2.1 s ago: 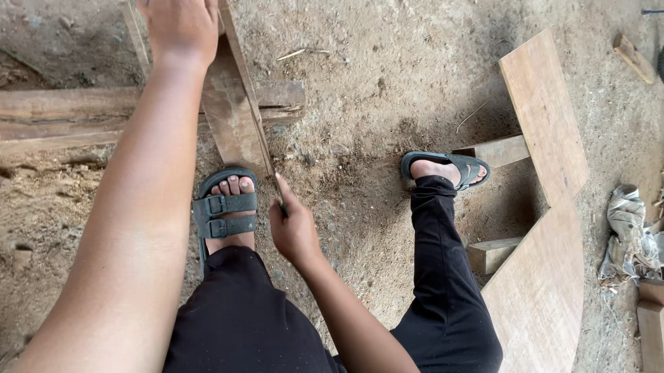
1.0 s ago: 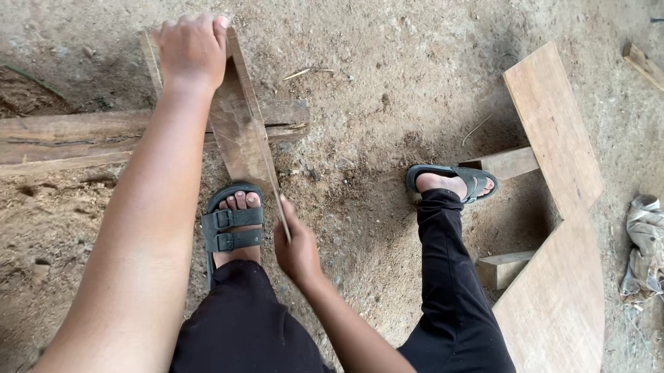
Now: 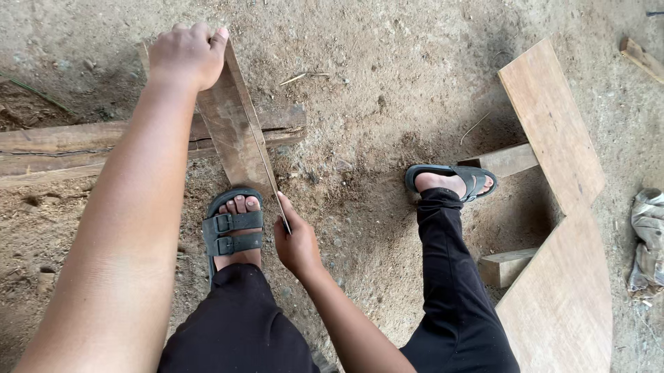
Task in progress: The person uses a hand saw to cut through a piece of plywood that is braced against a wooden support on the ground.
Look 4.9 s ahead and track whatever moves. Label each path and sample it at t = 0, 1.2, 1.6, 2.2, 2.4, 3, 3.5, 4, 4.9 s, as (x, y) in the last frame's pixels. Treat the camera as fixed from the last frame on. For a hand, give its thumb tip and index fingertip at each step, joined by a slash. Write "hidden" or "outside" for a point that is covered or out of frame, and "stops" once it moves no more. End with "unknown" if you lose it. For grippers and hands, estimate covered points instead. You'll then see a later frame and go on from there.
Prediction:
hand saw: (275, 191) (280, 217) (283, 214) (280, 207) (278, 206) (284, 218) (278, 196) (282, 210) (285, 222)
left hand: (222, 32)/(203, 41) (234, 41)/(206, 44) (236, 41)/(206, 46) (237, 41)/(210, 45) (237, 42)/(211, 48) (238, 44)/(221, 13) (234, 40)/(219, 18) (234, 42)/(219, 28) (234, 41)/(218, 31)
right hand: (279, 222)/(281, 195) (278, 234)/(283, 205) (284, 245)/(289, 216) (279, 234)/(284, 205) (279, 241)/(284, 212) (281, 246)/(288, 215) (276, 224)/(282, 199) (281, 233)/(287, 204) (291, 260)/(292, 229)

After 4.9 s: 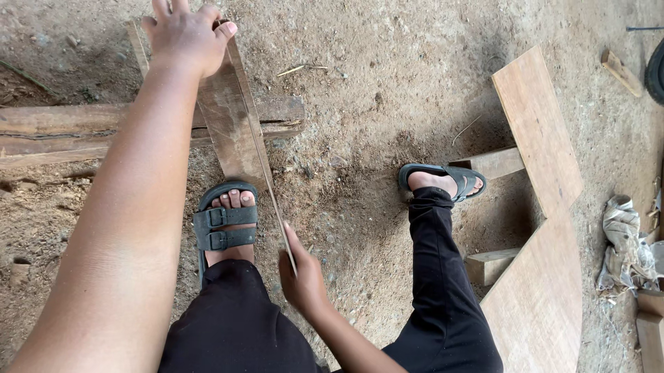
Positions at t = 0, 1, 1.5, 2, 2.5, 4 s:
hand saw: (278, 216) (274, 214) (275, 216) (273, 213) (276, 199) (278, 211)
right hand: (283, 254)/(284, 223) (277, 251)/(282, 222) (288, 256)/(286, 234) (279, 246)/(282, 218) (276, 229)/(280, 199) (282, 250)/(284, 223)

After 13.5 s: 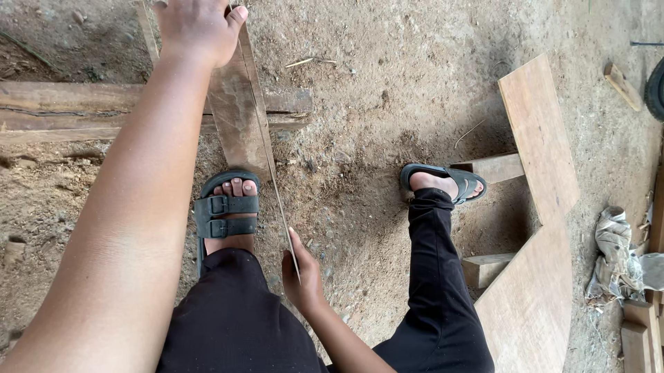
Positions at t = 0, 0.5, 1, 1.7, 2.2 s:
hand saw: (282, 216) (281, 206) (278, 197) (279, 210) (274, 192)
right hand: (285, 251)/(289, 224) (284, 240)/(288, 213) (281, 220)/(284, 204) (294, 238)/(286, 223) (283, 233)/(285, 205)

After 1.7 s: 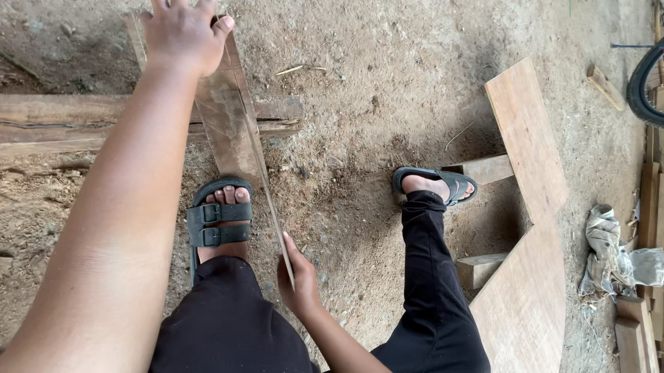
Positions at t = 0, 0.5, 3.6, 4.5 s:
hand saw: (274, 216) (268, 197) (271, 197) (264, 179)
left hand: (231, 18)/outside (232, 16)/outside (218, 17)/(207, 17) (219, 18)/(197, 8)
right hand: (289, 243)/(281, 228) (277, 238)/(279, 210) (276, 234)/(279, 205) (274, 222)/(278, 192)

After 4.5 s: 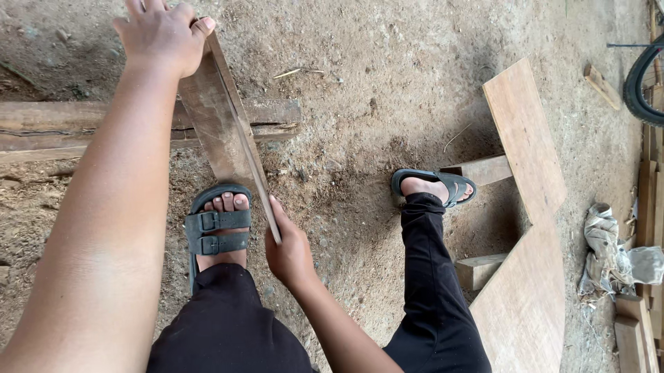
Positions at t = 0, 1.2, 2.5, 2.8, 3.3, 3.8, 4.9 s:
hand saw: (258, 181) (262, 203) (252, 172) (254, 180) (248, 168) (245, 159) (249, 156)
left hand: (210, 19)/(187, 9) (201, 19)/(178, 7) (200, 12)/(181, 10) (202, 9)/(183, 6) (199, 11)/(178, 9) stops
right hand: (269, 224)/(273, 194) (277, 254)/(277, 223) (266, 221)/(269, 186) (272, 230)/(271, 196) (258, 220)/(266, 187) (258, 206)/(263, 173) (263, 203)/(267, 172)

